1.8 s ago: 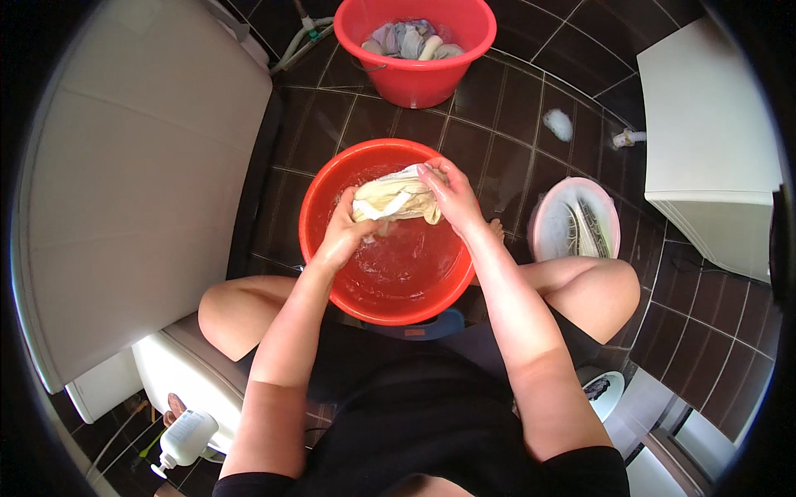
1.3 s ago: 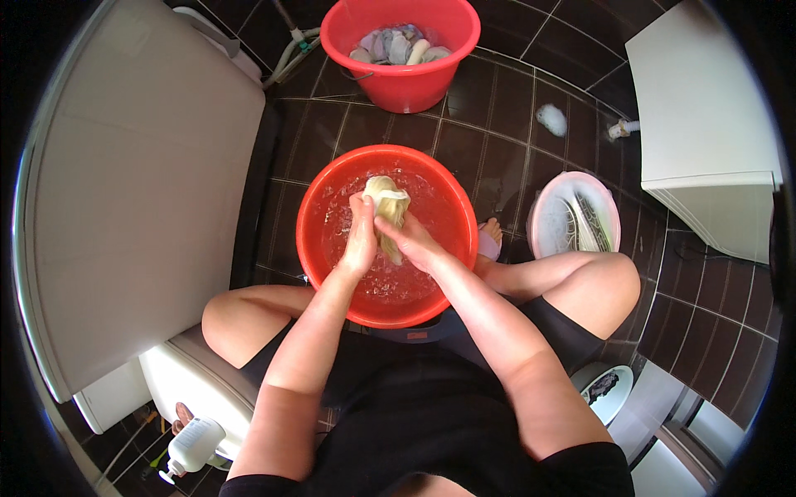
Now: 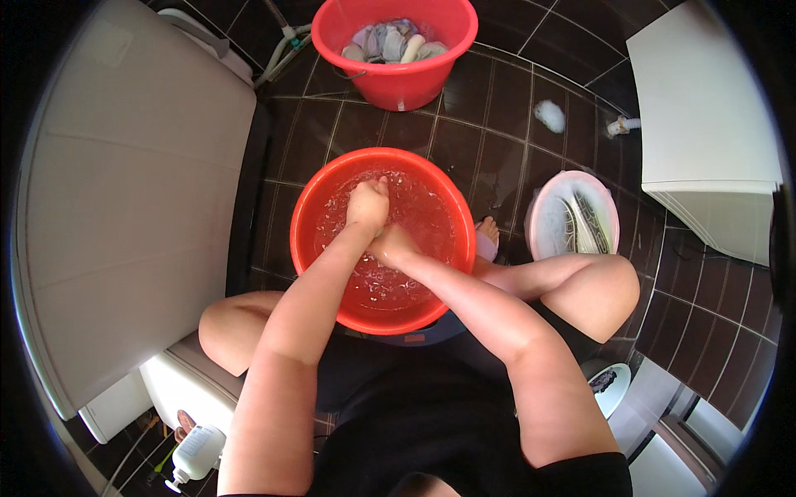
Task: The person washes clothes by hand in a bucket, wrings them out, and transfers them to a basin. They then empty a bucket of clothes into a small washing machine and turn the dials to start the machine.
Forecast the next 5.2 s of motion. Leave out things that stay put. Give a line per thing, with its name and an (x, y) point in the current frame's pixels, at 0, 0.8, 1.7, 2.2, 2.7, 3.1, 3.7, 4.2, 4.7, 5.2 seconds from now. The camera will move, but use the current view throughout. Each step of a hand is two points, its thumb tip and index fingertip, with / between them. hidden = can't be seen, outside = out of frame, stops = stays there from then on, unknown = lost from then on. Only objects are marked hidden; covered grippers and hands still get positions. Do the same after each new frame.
pale yellow cloth: (379, 226) (383, 50) stops
pink basin with soaking shoes: (573, 220) (573, 220) (573, 220) (568, 229) (585, 216) stops
pale green plastic basin: (608, 389) (608, 389) (608, 389) (608, 389) (608, 389) (608, 389) (591, 401) (569, 394) (627, 387) (630, 300)
bundle of dark and light clothes: (602, 381) (602, 381) (602, 381) (602, 381) (602, 381) (602, 381) (602, 381) (602, 381) (587, 338) (572, 261)
left hand: (383, 178)/(381, 193) (347, 109)/(370, 109) (539, 208)/(530, 206) (537, 221)/(527, 219) (606, 267)/(596, 265) (611, 346)/(604, 340) (580, 385)/(572, 378) (564, 383)/(559, 377) (623, 331)/(617, 316) (622, 197)/(610, 195)
right hand: (360, 239)/(370, 244) (394, 60)/(397, 64) (589, 290)/(582, 287) (558, 294)/(559, 280) (570, 268)/(574, 255) (588, 354)/(580, 341) (559, 380)/(558, 372) (522, 377)/(519, 372) (564, 379)/(559, 373) (582, 335)/(579, 332)

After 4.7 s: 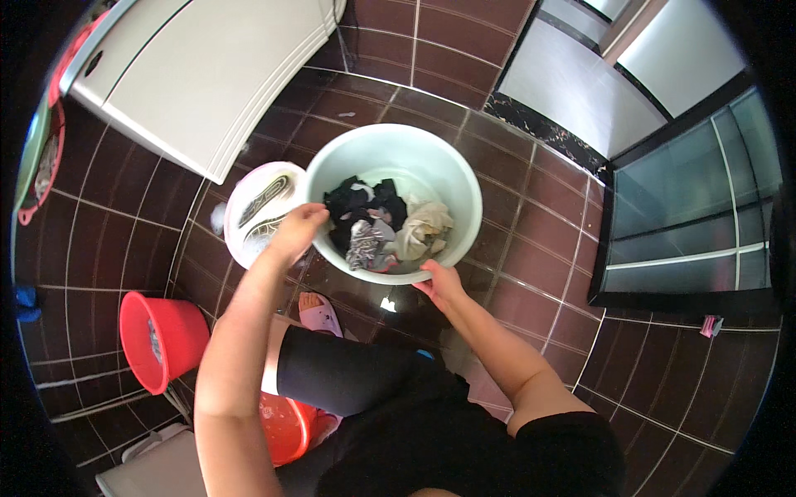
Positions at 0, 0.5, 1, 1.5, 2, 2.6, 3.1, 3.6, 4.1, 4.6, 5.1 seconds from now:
pale green plastic basin: (393, 204) (250, 246) (176, 287) (142, 332) (142, 399) (139, 415) (145, 350) (120, 398) (115, 432) (109, 424) (110, 420)
bundle of dark and light clothes: (384, 224) (295, 247) (230, 268) (180, 293) (180, 347) (251, 406) stops
left hand: (327, 214)/(325, 212) (185, 258)/(196, 255) (175, 309)/(178, 307) (177, 367)/(185, 359) (193, 411)/(200, 394) (189, 418)/(190, 399) (178, 380)/(175, 368) (159, 410)/(167, 405) (151, 446)/(158, 445) (151, 441)/(154, 440) (154, 440)/(158, 438)
right hand: (424, 262)/(421, 263) (335, 264)/(334, 265) (257, 267)/(260, 270) (195, 283)/(195, 283) (184, 342)/(147, 322) (186, 356)/(141, 348) (206, 294)/(202, 283) (155, 343)/(165, 344) (140, 389)/(149, 389) stops

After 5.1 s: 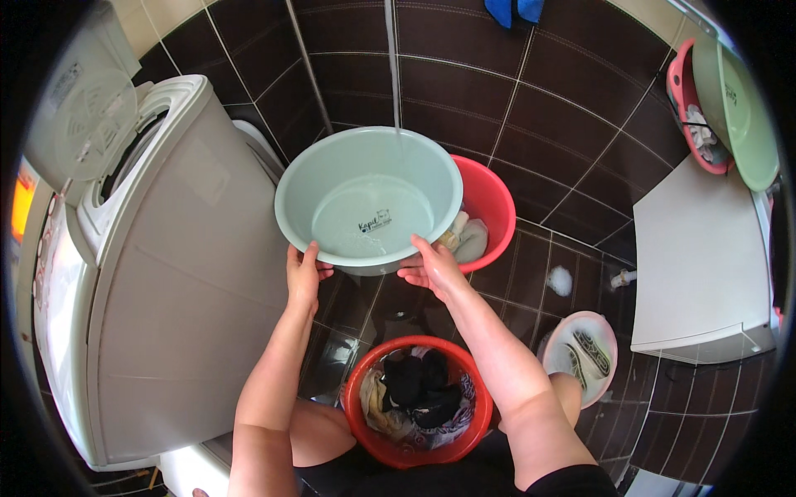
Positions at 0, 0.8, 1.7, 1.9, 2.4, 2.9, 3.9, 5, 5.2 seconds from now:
pale green plastic basin: (368, 200) (367, 195) (402, 223) (410, 237) (355, 245) (381, 297) (385, 246) (396, 186) (402, 183)
left hand: (313, 243)/(311, 239) (312, 223)/(306, 217) (354, 300)/(362, 297) (359, 306)/(369, 304) (320, 285)/(355, 290) (313, 283)/(328, 277) (305, 281)/(320, 274) (375, 246)/(382, 239) (399, 235)/(407, 231)
right hand: (415, 235)/(412, 243) (422, 211)/(416, 228) (460, 283)/(462, 270) (467, 294)/(476, 268) (447, 303)/(451, 265) (482, 300)/(476, 277) (470, 286)/(446, 279) (444, 186)/(440, 176) (442, 191)/(438, 183)

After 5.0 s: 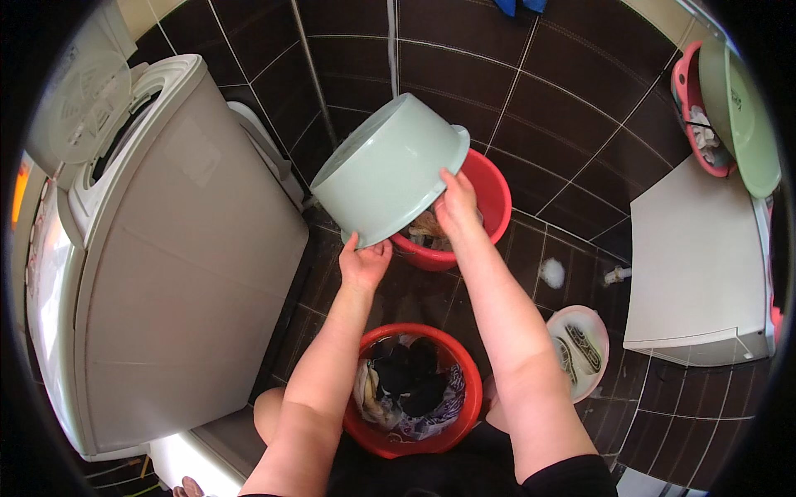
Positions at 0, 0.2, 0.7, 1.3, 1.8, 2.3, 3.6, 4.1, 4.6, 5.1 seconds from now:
pale green plastic basin: (389, 170) (395, 167) (397, 159) (367, 217) (356, 229) (368, 193) (347, 234) (353, 244) (348, 241) (364, 195)
left hand: (366, 231)/(374, 224) (391, 220)/(399, 216) (398, 207)/(409, 205) (318, 290)/(328, 280) (331, 309)/(336, 300) (378, 237)/(385, 223) (375, 314)/(385, 311) (354, 328)/(367, 319) (309, 308)/(322, 291) (353, 260)/(369, 245)
right hand: (438, 172)/(434, 161) (436, 176)/(432, 169) (437, 170)/(433, 163) (437, 202)/(425, 196) (431, 202)/(410, 197) (393, 216)/(394, 197) (405, 289)/(398, 255) (428, 282)/(420, 253) (439, 199)/(417, 202) (419, 209)/(421, 196)

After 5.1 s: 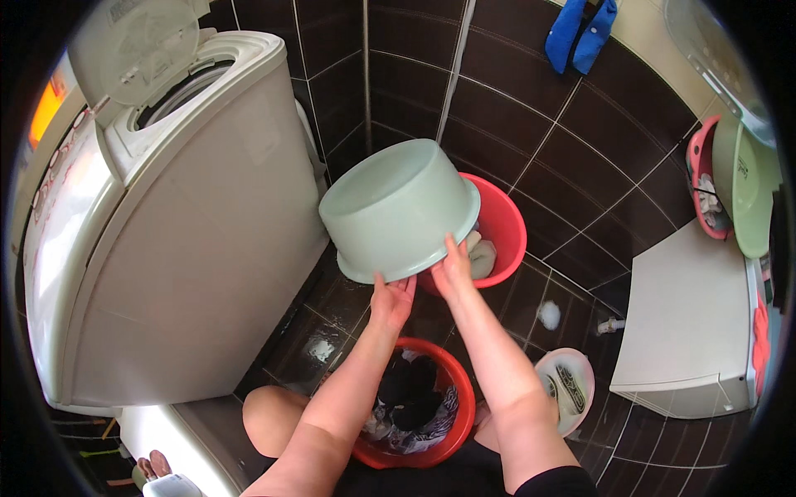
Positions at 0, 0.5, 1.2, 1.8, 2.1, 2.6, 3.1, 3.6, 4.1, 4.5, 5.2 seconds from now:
pale green plastic basin: (399, 211) (438, 199) (420, 209) (415, 236) (439, 236) (473, 231) (476, 241) (471, 243) (448, 289) (451, 294) (465, 284)
left hand: (376, 270)/(393, 259) (416, 254)/(428, 249) (402, 278)/(415, 273) (397, 325)/(405, 318) (402, 333)/(403, 317) (428, 352)/(431, 329) (421, 347)/(419, 327) (388, 334)/(394, 318) (328, 276)/(318, 257) (324, 270)/(322, 266) (276, 291)/(284, 286)
right hand: (449, 233)/(451, 222) (490, 209)/(487, 203) (479, 224)/(474, 217) (503, 258)/(491, 248) (545, 260)/(525, 252) (570, 251)/(554, 244) (549, 275)/(539, 258) (538, 286)/(529, 270) (523, 310)/(515, 296) (514, 316)/(507, 303) (511, 317)/(503, 302)

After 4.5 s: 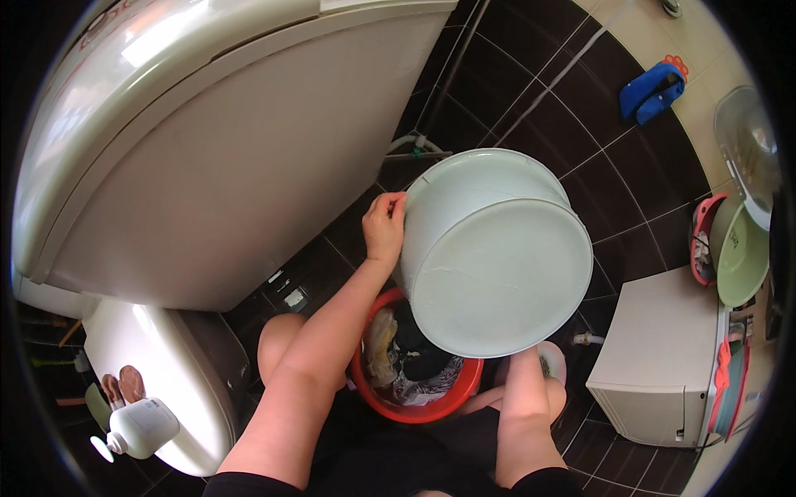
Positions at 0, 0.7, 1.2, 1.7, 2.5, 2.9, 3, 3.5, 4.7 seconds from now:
pale green plastic basin: (496, 253) (495, 253) (500, 238) (541, 235) (537, 200) hidden hidden hidden hidden
left hand: (401, 197)/(397, 194) (324, 210)/(330, 208) (287, 225)/(291, 225) (298, 235)/(300, 240) (358, 261)/(363, 264) (228, 265)/(243, 260) (175, 246)/(185, 240) (147, 194)/(155, 190) (372, 208)/(382, 205)
right hand: (531, 292)/(525, 280) (529, 291)/(522, 279) (558, 296)/(545, 277) (571, 305)/(579, 290) (591, 325)/(633, 316) unknown

